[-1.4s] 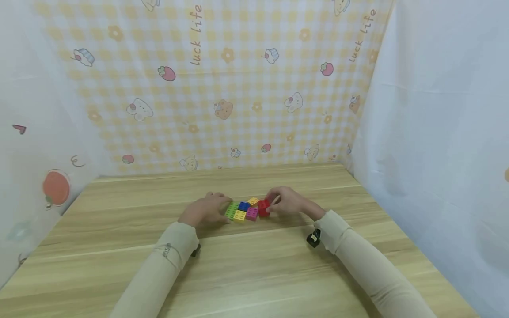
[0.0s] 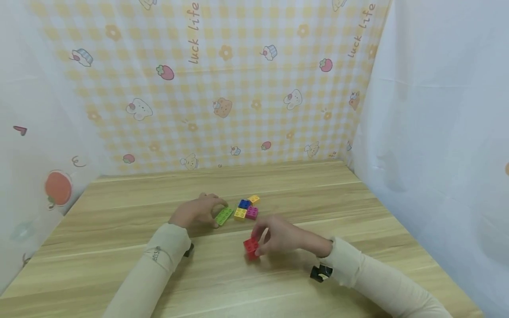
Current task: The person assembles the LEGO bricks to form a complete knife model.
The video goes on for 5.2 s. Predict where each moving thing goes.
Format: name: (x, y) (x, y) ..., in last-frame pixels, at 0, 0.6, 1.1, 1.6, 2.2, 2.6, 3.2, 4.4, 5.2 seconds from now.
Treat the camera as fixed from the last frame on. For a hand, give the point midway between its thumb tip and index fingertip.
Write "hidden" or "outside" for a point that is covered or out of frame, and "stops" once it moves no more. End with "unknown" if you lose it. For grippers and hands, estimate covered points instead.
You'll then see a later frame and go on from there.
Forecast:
red LEGO brick: (251, 248) (245, 258) (244, 259) (246, 251) (249, 240) stops
lime green LEGO plate: (224, 216) (222, 217) (223, 216) (224, 215) (224, 215) (223, 215) (224, 215) (230, 218) (245, 223)
left hand: (219, 218) (214, 214) (215, 213) (219, 219) (217, 221) (216, 223) (215, 223) (222, 224) (238, 230)
right hand: (251, 249) (245, 261) (245, 262) (247, 253) (248, 242) stops

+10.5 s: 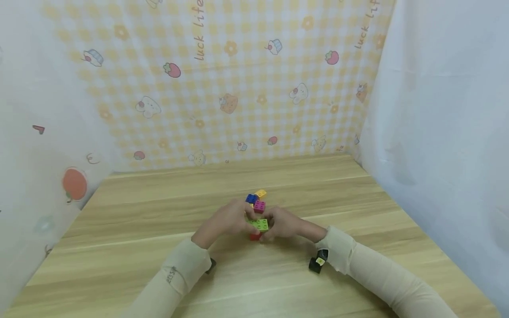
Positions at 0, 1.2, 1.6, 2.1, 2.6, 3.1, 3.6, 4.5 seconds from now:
left hand: (255, 230) (254, 232) (254, 230) (248, 227) stops
right hand: (253, 235) (253, 236) (252, 236) (256, 233) (262, 231) (270, 213) (266, 206) (258, 209)

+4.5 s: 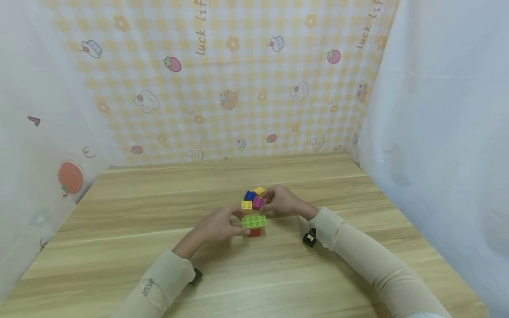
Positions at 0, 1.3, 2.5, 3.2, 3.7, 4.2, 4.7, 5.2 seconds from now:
magenta LEGO brick: (258, 203) (259, 202) (257, 204) (254, 215) stops
right hand: (257, 207) (256, 206) (256, 208) (252, 217) stops

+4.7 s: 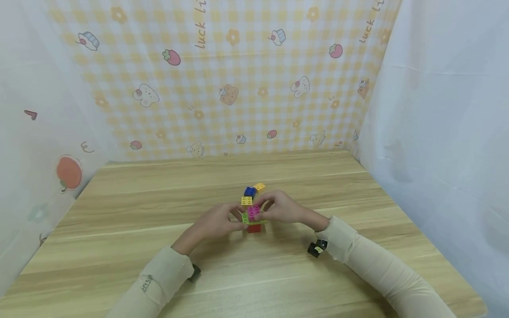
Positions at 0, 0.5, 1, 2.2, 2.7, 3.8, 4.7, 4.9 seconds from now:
right hand: (250, 215) (250, 216) (251, 216) (250, 217) (250, 217) (250, 217) (261, 203) (260, 201)

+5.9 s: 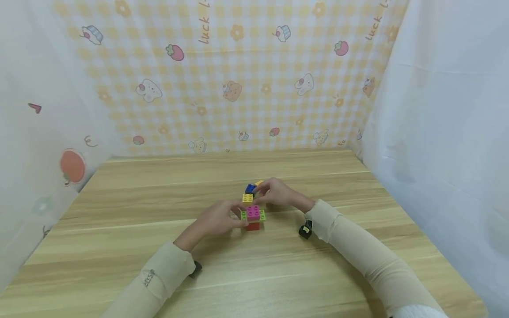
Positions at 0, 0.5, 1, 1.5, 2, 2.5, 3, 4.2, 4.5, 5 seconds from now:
yellow square LEGO brick: (247, 198) (247, 198) (247, 198) (249, 199) (255, 197) (257, 190) (258, 191) (254, 203) stops
right hand: (249, 200) (247, 201) (247, 201) (250, 201) (255, 198) (257, 193) (259, 194) (254, 204) stops

